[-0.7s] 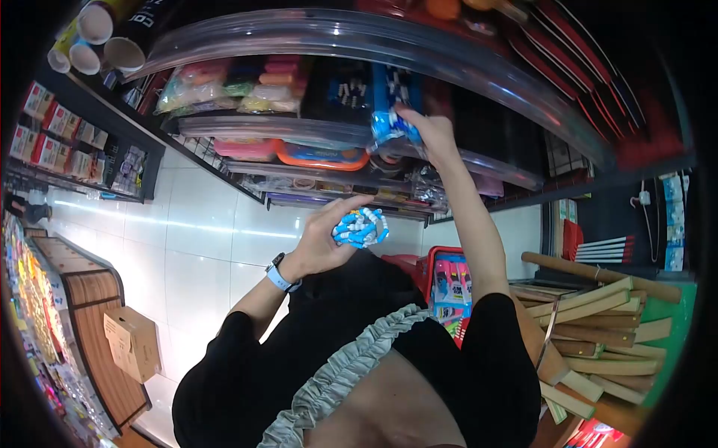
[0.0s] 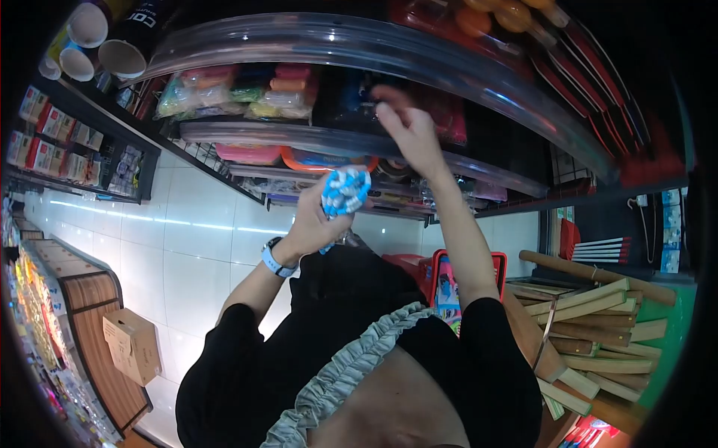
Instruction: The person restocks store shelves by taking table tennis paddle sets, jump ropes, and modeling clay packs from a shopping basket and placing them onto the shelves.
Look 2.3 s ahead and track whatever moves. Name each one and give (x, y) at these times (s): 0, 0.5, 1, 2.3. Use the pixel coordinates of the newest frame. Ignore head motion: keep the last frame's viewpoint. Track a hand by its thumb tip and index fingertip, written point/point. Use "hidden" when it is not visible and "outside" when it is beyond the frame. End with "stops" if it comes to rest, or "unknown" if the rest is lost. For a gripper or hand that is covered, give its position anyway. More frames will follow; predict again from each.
blue and white beaded jump rope: (344, 193) (350, 183) (394, 192) (383, 206)
left hand: (349, 213)/(359, 179) (358, 180)/(368, 157) (389, 186)/(385, 160) (371, 164)/(373, 153)
right hand: (381, 109)/(377, 99) (382, 214)/(371, 203) (403, 180)/(393, 173) (370, 218)/(377, 184)

